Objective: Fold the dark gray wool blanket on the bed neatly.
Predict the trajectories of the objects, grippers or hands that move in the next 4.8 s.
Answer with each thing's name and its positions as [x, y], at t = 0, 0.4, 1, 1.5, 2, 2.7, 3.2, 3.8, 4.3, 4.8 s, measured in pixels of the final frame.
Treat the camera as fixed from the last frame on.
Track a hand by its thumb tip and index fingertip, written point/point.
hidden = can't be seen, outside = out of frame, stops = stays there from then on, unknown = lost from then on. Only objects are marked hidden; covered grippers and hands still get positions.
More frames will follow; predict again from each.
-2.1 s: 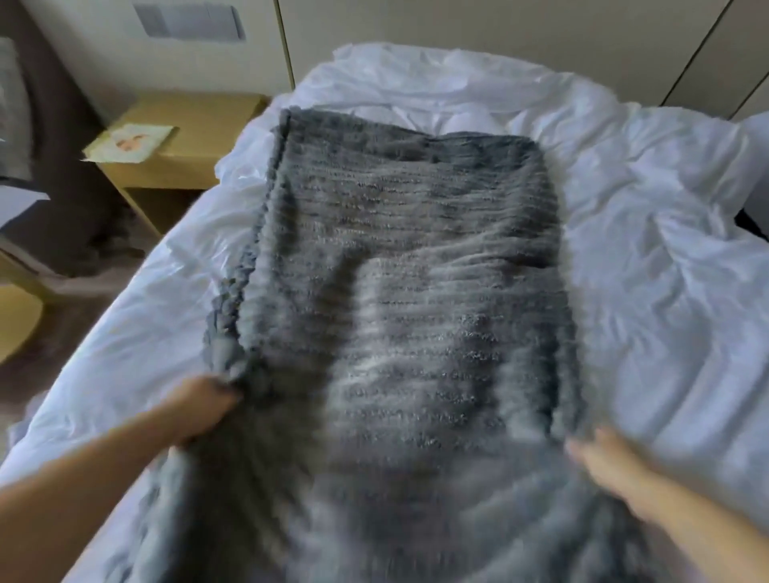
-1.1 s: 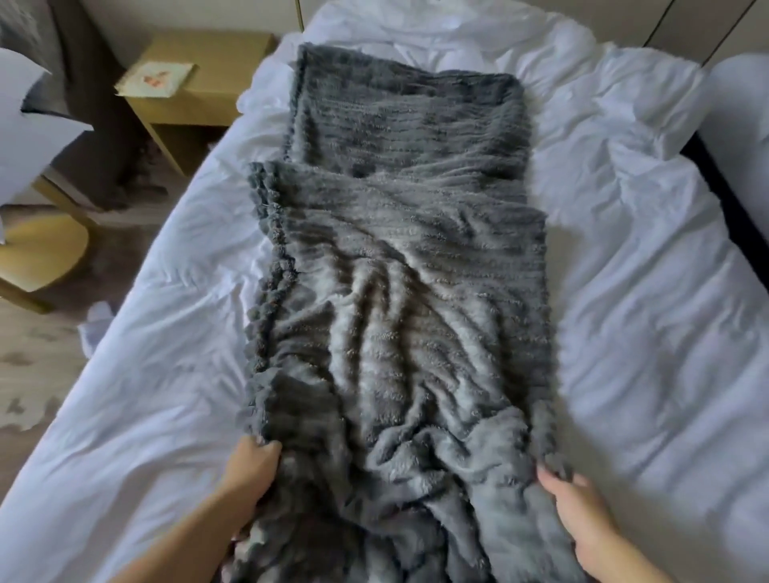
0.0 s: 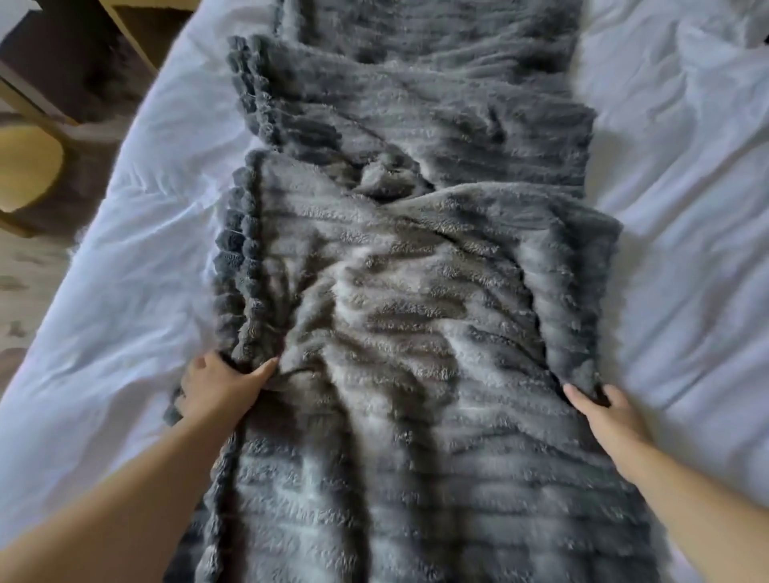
dark gray ribbed blanket: [415, 282] [420, 298] [432, 247] [406, 245] [84, 477] hidden hidden hidden hidden hidden
left hand: [277, 357]/[217, 358] [258, 570]/[248, 567] [253, 448]/[228, 459] [234, 491]/[234, 478] outside unknown
right hand: [565, 383]/[586, 395] outside [584, 447]/[609, 428] [291, 456]/[311, 445] outside outside outside unknown

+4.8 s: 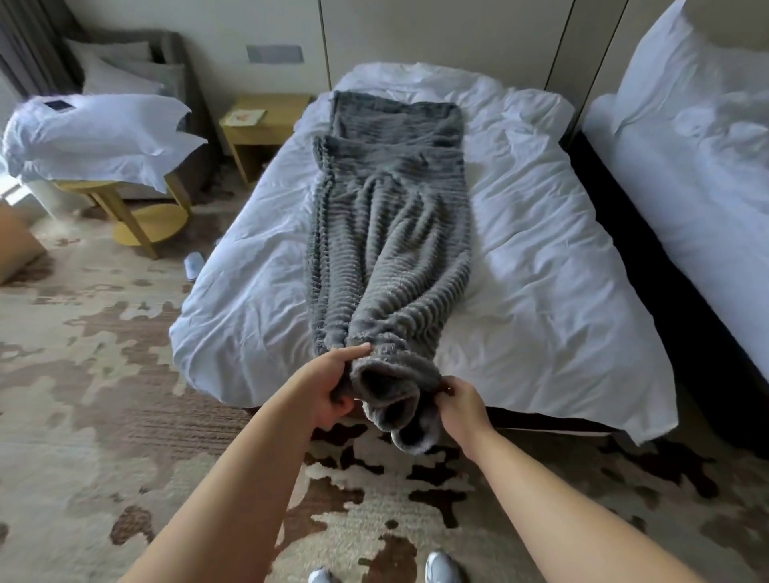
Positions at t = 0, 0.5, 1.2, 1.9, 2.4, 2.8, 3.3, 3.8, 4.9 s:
dark gray ribbed blanket: [390, 240] [398, 281] [403, 281] [397, 246] [381, 260] [375, 248] [379, 235] [397, 234] [398, 237]
left hand: [376, 351]/[370, 358] [253, 439]/[246, 448] [236, 397]/[234, 410] [190, 343]/[189, 347] [201, 358]/[199, 350] [204, 339]/[213, 339] [255, 285]/[260, 278] [324, 268]/[329, 252] [345, 270]/[334, 261]
right hand: [436, 391]/[428, 390] [614, 454]/[608, 451] [628, 422]/[621, 423] [676, 358]/[673, 349] [658, 360]/[651, 356] [648, 372]/[645, 360] [588, 301]/[589, 300] [478, 257]/[480, 251] [472, 274]/[479, 266]

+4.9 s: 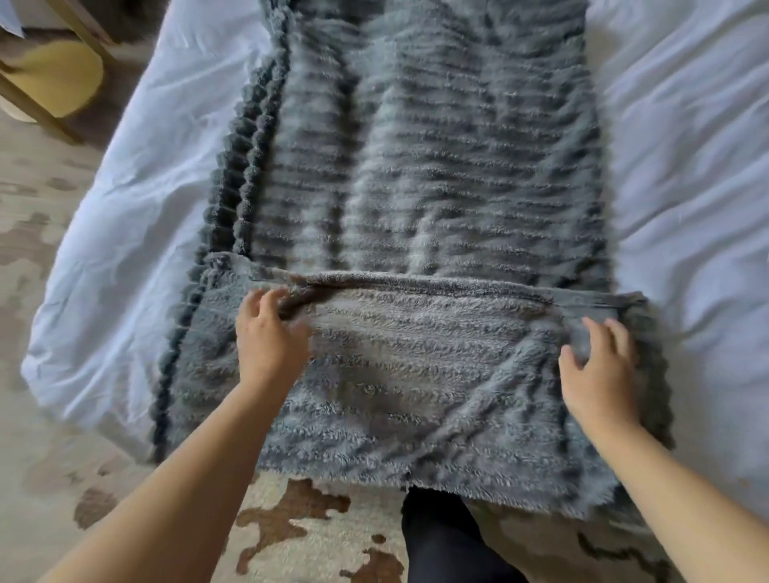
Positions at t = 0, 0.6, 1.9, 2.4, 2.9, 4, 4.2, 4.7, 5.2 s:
dark gray ribbed blanket: [421, 222] [415, 264] [341, 357] [398, 156] [400, 129] [403, 154] [390, 177] [396, 172] [402, 174]
left hand: [301, 317]/[282, 289] [228, 452]/[246, 465] outside [78, 182]/[118, 198] [222, 326]/[231, 325] [462, 277]/[464, 241] [457, 293]/[445, 262] [502, 308]/[495, 277] [398, 352]/[385, 323]
right hand: [566, 347]/[582, 323] [578, 512]/[563, 507] outside [755, 247]/[717, 239] [552, 353]/[550, 358] [588, 272]/[590, 295] [654, 292]/[657, 310] [595, 361]/[594, 377] [591, 407]/[564, 420]

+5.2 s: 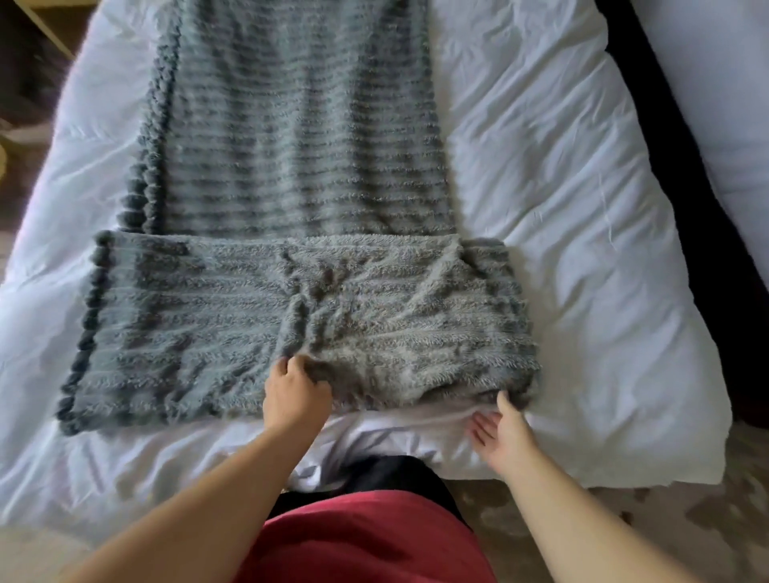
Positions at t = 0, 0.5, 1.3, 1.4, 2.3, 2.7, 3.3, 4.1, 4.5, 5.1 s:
dark gray ribbed blanket: [300, 222] [297, 227] [278, 212] [278, 231] [234, 460] [249, 309] [311, 176] [273, 171] [257, 170] [301, 173]
left hand: [316, 380]/[304, 357] [170, 367]/[194, 372] [28, 388]/[85, 385] [19, 412]/[77, 406] outside outside/[21, 420] [208, 367]/[205, 370] [141, 287]/[137, 298] [130, 294]/[125, 259] [336, 313]/[343, 291]
right hand: [492, 388]/[476, 405] [478, 339]/[453, 350] [559, 355]/[559, 372] [581, 378]/[581, 398] outside [578, 368]/[584, 373] [431, 310]/[442, 310] [305, 314]/[328, 289] [317, 307]/[334, 286] [486, 292]/[501, 294]

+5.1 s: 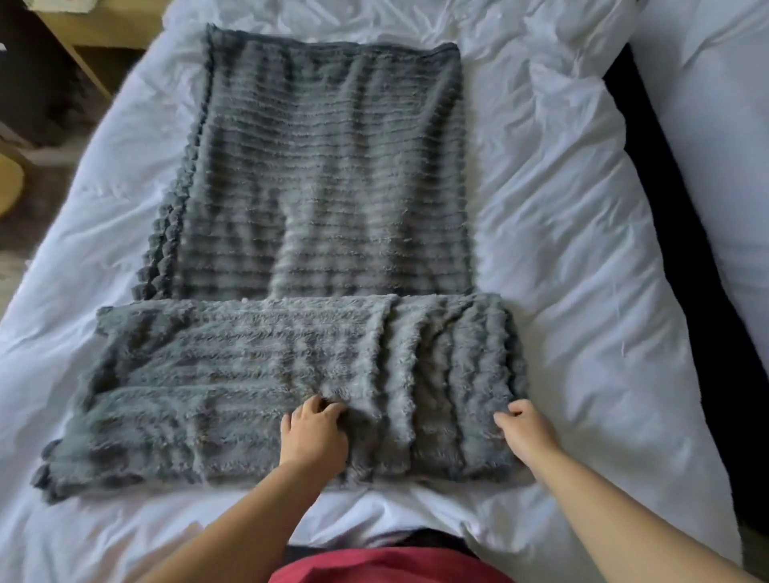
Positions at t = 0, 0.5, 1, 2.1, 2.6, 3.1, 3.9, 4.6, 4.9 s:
dark gray ribbed blanket: [315, 270] [340, 284] [349, 278] [342, 299] [325, 306] [278, 264] outside [278, 494] [289, 363]
left hand: [336, 427]/[344, 397] [361, 436]/[335, 410] [330, 464]/[312, 479] [297, 469]/[297, 491] [193, 434]/[218, 428] [134, 379]/[152, 371] outside [36, 572]/[68, 547] [114, 399]/[114, 386]
right hand: [494, 415]/[509, 413] [541, 425]/[541, 431] [521, 429]/[527, 441] [498, 439]/[494, 446] [436, 421]/[422, 427] [444, 393]/[427, 392] outside [495, 562]/[489, 545] [450, 393]/[475, 403]

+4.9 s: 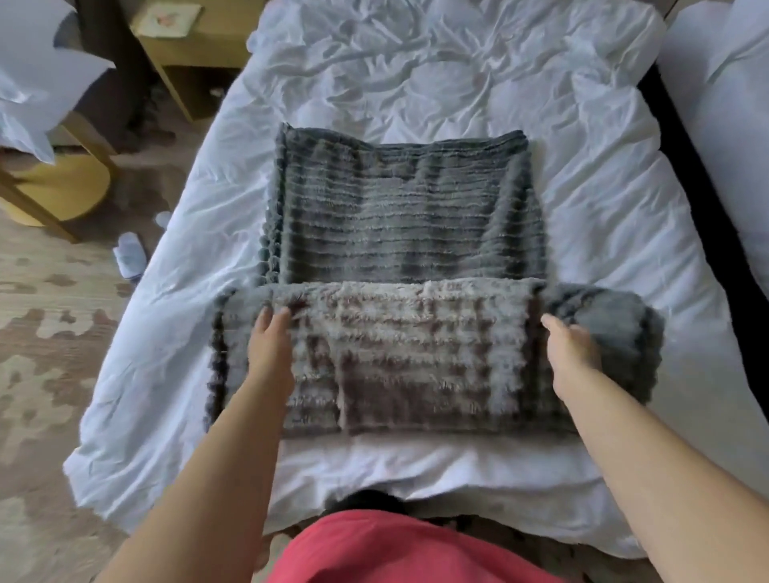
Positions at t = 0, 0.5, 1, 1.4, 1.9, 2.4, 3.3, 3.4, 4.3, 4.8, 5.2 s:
dark gray ribbed blanket: [415, 291] [401, 265] [391, 259] [389, 273] [406, 274] [438, 270] [457, 274] [450, 274] [442, 273] [424, 274] [412, 274]
left hand: [287, 310]/[275, 308] [317, 339]/[307, 327] [333, 309]/[317, 289] [321, 326]/[306, 306] [460, 331]/[444, 307] [488, 338]/[470, 319] [479, 371]/[462, 368] [471, 386]/[453, 402] [455, 369]/[465, 369] [375, 365]/[392, 368] [329, 363]/[343, 367]
right hand: [545, 315]/[559, 330] [496, 371]/[508, 374] [350, 306]/[355, 283] [367, 326]/[369, 299] [501, 323]/[503, 303] [600, 323]/[618, 336] [623, 384]/[614, 394] [601, 392]/[597, 402] [574, 378]/[570, 383] [547, 369]/[529, 398] [527, 357]/[507, 360]

